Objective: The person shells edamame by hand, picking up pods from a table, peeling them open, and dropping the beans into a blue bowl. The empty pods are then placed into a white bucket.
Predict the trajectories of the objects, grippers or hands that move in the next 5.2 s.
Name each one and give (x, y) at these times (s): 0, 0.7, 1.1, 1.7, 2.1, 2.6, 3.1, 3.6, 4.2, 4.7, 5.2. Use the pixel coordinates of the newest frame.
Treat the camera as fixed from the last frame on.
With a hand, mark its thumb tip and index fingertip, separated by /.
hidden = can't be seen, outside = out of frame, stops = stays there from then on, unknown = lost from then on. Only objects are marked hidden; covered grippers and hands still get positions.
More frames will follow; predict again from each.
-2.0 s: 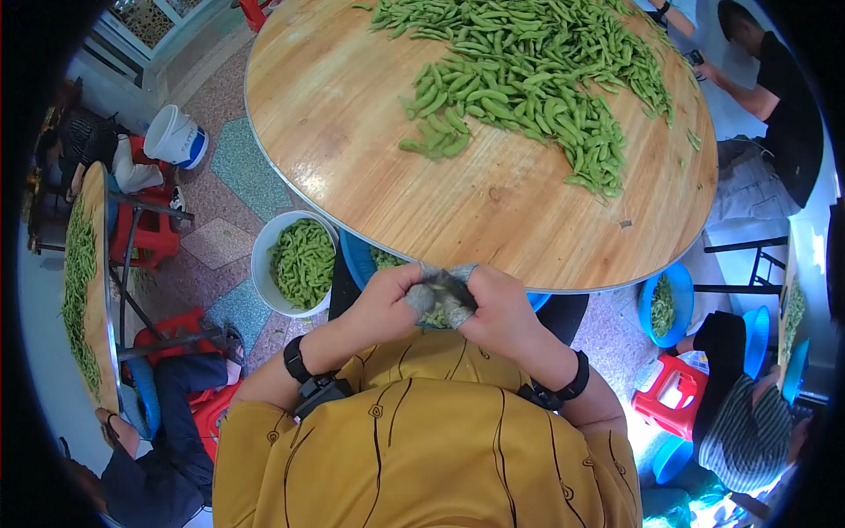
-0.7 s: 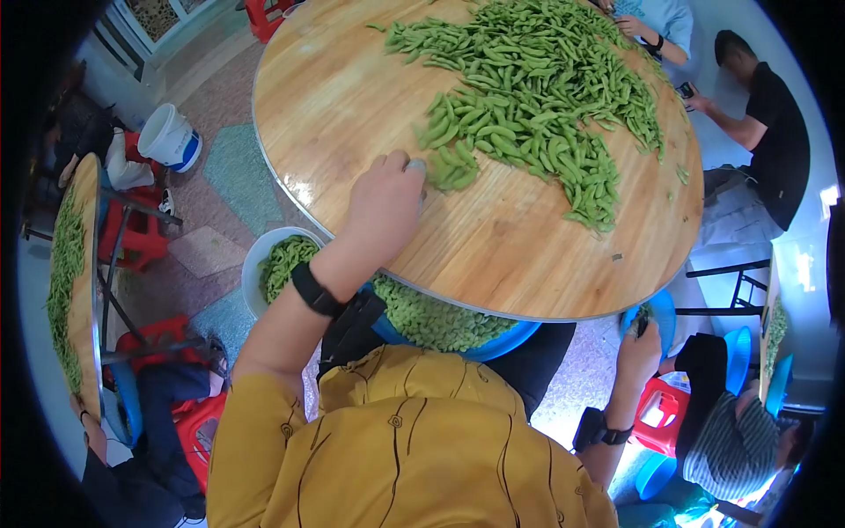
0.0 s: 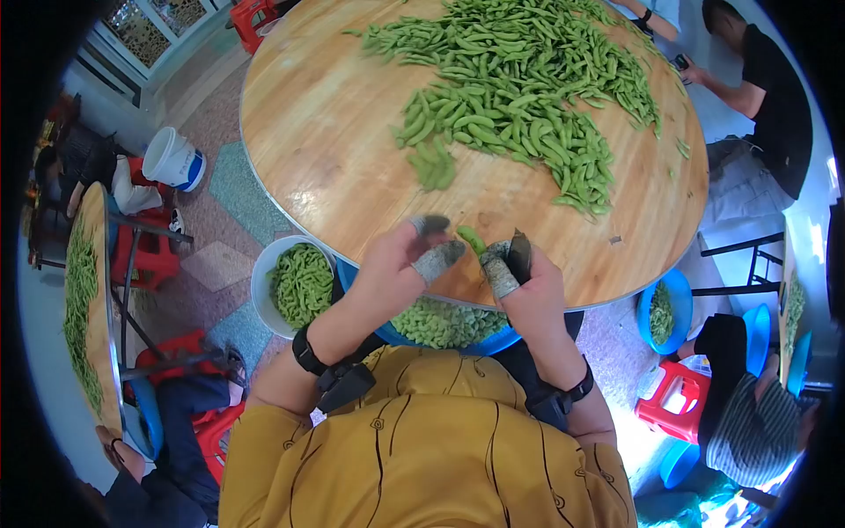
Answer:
small dark knife: (520, 256) (492, 274) (485, 286) (489, 287) (480, 276) (488, 283) (465, 285) (439, 313) (473, 194) (499, 239) (585, 344)
green edamame pod: (471, 239) (469, 253) (467, 276) (472, 279) (466, 261) (465, 267) (454, 295) (309, 262) hidden hidden hidden
green edamame pod: hidden hidden hidden hidden hidden hidden hidden hidden (433, 191) (436, 219) (452, 233)
left hand: (455, 254)/(457, 234) (461, 279)/(466, 276) (451, 299)/(456, 291) (459, 295)/(457, 295) (440, 290)/(445, 273) (443, 283)/(453, 283) (426, 324)/(453, 305) (304, 287)/(308, 261) (411, 242)/(419, 227) (436, 241)/(442, 233) (449, 255)/(458, 252)
right hand: (486, 263)/(493, 259) (485, 293)/(470, 262) (486, 302)/(465, 276) (486, 311)/(468, 278) (478, 307)/(460, 270) (489, 301)/(475, 275) (465, 315)/(472, 293) (436, 317)/(431, 298) (452, 203)/(455, 198) (478, 246)/(483, 229) (583, 357)/(585, 342)

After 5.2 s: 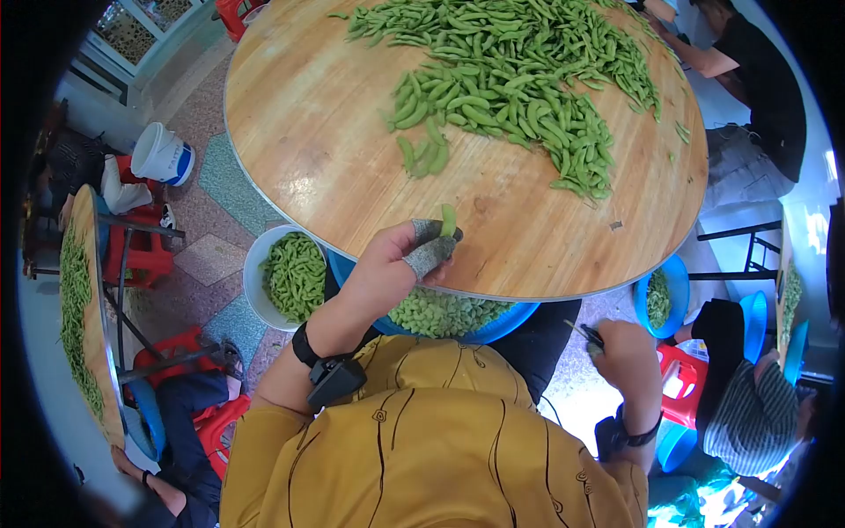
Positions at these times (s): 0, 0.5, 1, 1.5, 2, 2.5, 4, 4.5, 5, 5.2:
small dark knife: (586, 334) (507, 285) (488, 261) (475, 266) (488, 267) (460, 284) (444, 160) (505, 247) (479, 259) (475, 270)
green edamame pod: (448, 220) (477, 265) (470, 247) (459, 257) (451, 261) (439, 289) hidden hidden hidden hidden
green edamame pod: hidden hidden hidden hidden hidden hidden (422, 162) (467, 239) (459, 245) (460, 260)
left hand: (444, 244)/(454, 240) (470, 285)/(479, 287) (448, 276)/(458, 264) (450, 286)/(446, 266) (436, 284)/(447, 289) (418, 311)/(431, 295) (320, 260)/(305, 263) (447, 261)/(453, 255) (429, 280)/(442, 267) (447, 286)/(444, 278)
right hand: (584, 348)/(586, 332) (507, 308)/(485, 276) (481, 274)/(464, 244) (470, 274)/(452, 254) (468, 283)/(463, 254) (455, 300)/(461, 283) (439, 175)/(451, 159) (497, 264)/(485, 237) (476, 273)/(461, 242) (479, 281)/(459, 259)

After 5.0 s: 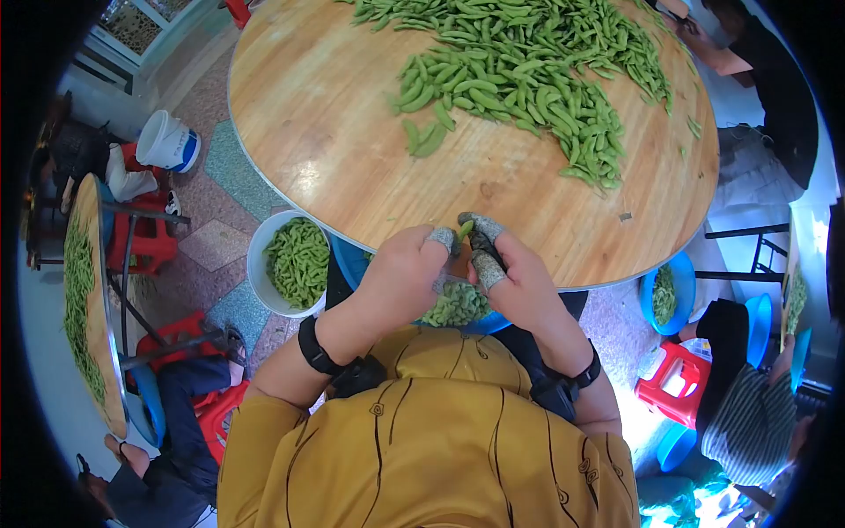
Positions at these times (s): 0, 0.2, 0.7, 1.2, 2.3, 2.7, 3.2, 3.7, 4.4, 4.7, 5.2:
small dark knife: (483, 246) (480, 257) (483, 256) (480, 249) (497, 259) (505, 253) (498, 253) (472, 270) (473, 177) (481, 205) (480, 230)
green edamame pod: (463, 231) (464, 246) (468, 243) (457, 252) (454, 255) (463, 267) (453, 234) (361, 233) hidden hidden hidden
green edamame pod: hidden hidden hidden hidden (429, 142) (429, 142) (429, 142) (429, 142) (434, 191) (437, 219) (435, 228)
left hand: (432, 266)/(446, 253) (450, 273)/(447, 264) (451, 258)/(451, 260) (424, 277)/(452, 251) (447, 263)/(452, 263) (443, 267)/(451, 278) (454, 242)/(461, 247) (377, 237)/(385, 235) (298, 233)/(296, 221) (417, 223)/(422, 215) (430, 250)/(437, 241)
right hand: (480, 259)/(465, 227) (483, 268)/(463, 244) (483, 278)/(466, 247) (467, 266)/(477, 236) (470, 267)/(470, 249) (474, 269)/(471, 256) (471, 256)/(474, 238) (452, 278)/(455, 258) (450, 192)/(450, 170) (452, 222)/(451, 197) (467, 241)/(457, 210)

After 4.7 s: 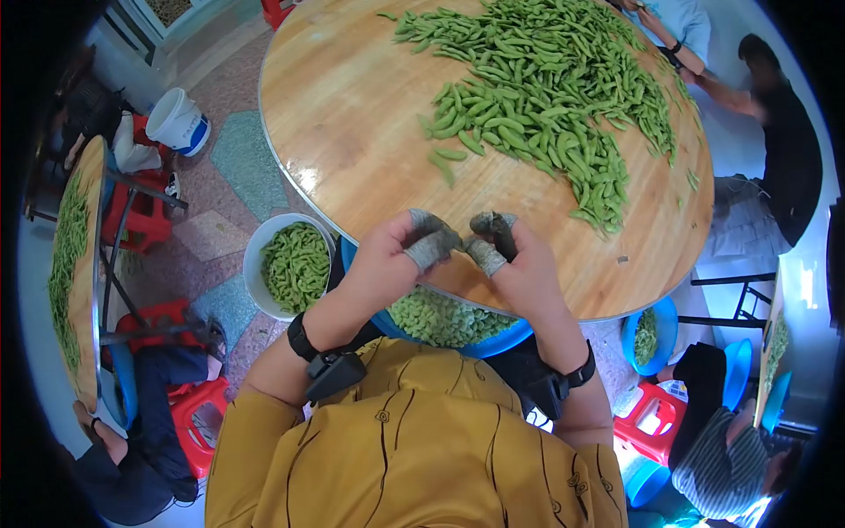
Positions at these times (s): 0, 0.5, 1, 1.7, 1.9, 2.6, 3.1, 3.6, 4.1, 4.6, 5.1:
small dark knife: (503, 236) (500, 259) (487, 267) (494, 284) (495, 281) (468, 297) (514, 277) (480, 315) (488, 283) (497, 282) (509, 285)
green edamame pod: (461, 244) (458, 252) (464, 258) (467, 266) (463, 263) (463, 263) (463, 263) (441, 249) (465, 271) (466, 271) (473, 303)
left hand: (444, 245)/(449, 238) (453, 272)/(459, 264) (452, 278)/(453, 264) (447, 281)/(448, 269) (455, 282)/(459, 265) (442, 313)/(455, 307) (461, 267)/(472, 248) (438, 274)/(445, 268) (460, 289)/(461, 280) (452, 273)/(461, 287) (463, 299)/(472, 319)
right hand: (475, 249)/(476, 225) (488, 267)/(481, 238) (485, 282)/(469, 254) (493, 310)/(472, 277) (497, 308)/(476, 275) (475, 314)/(474, 290) (485, 288)/(483, 272) (474, 327)/(470, 292) (485, 304)/(470, 265) (486, 293)/(473, 272) (486, 300)/(476, 293)

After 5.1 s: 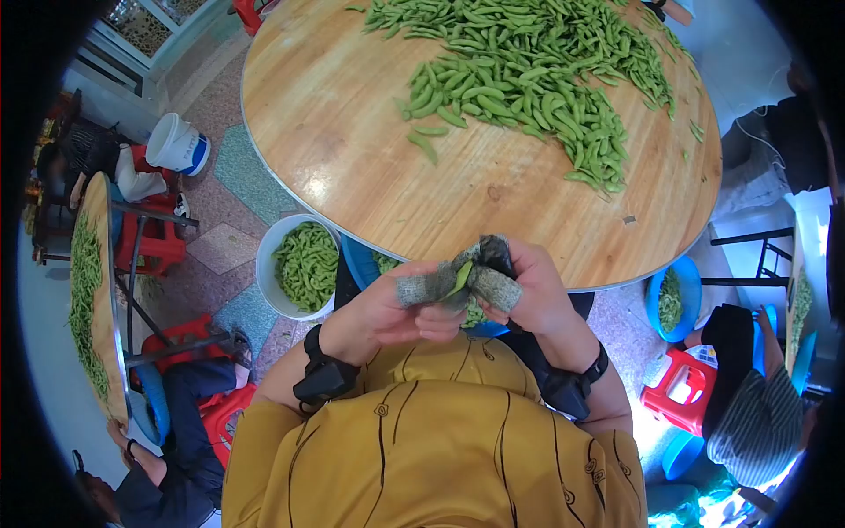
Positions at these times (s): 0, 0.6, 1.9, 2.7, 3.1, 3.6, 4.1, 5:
small dark knife: (495, 256) (484, 265) (429, 145) (469, 249) (465, 250) (468, 258) (492, 260) (469, 260)
green edamame pod: (459, 279) (454, 255) hidden hidden hidden hidden hidden hidden
green edamame pod: (424, 147) (424, 147) (416, 142) (433, 229) (439, 235) (445, 250) (456, 257) (409, 253)
left hand: (447, 275)/(459, 295) (446, 273)/(453, 269) (281, 265)/(274, 251) (441, 256)/(444, 245) (438, 259)/(439, 249) (442, 268)/(439, 251) (446, 281)/(451, 283) (437, 289)/(433, 284)
right hand: (472, 274)/(461, 267) (474, 259)/(476, 235) (424, 155)/(436, 145) (465, 261)/(448, 229) (462, 275)/(441, 251) (462, 273)/(441, 254) (470, 268)/(468, 235) (448, 281)/(448, 265)

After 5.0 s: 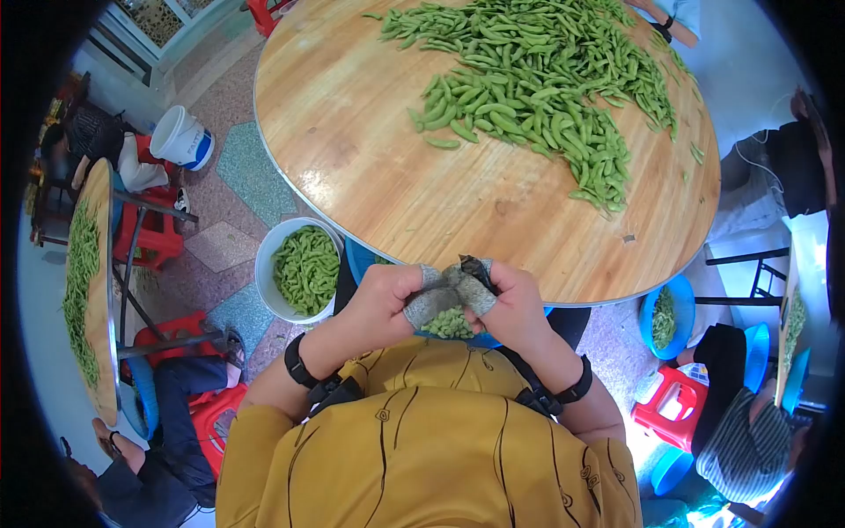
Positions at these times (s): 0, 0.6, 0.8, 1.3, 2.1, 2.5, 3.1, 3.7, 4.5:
small dark knife: (477, 272) (463, 281) (459, 165) (477, 246) (487, 277) (496, 283) (495, 281) (489, 270) (495, 298)
green edamame pod: (420, 263) (391, 259) hidden hidden hidden hidden hidden hidden hidden
green edamame pod: (442, 143) (442, 143) (442, 143) (445, 245) (459, 263) (477, 278) (470, 265) (466, 278) hidden
left hand: (447, 299)/(442, 293) (367, 266)/(372, 265) (294, 255)/(293, 255) (431, 245)/(437, 237) (452, 277)/(457, 272) (462, 303)/(462, 289) (459, 277)/(458, 274) (449, 301)/(465, 284) (463, 333)/(473, 306)
right hand: (456, 291)/(456, 276) (451, 295)/(455, 281) (448, 173)/(452, 153) (463, 256)/(459, 236) (485, 295)/(467, 261) (495, 310)/(476, 272) (494, 299)/(478, 268) (489, 285)/(489, 264) (482, 323)/(483, 319)

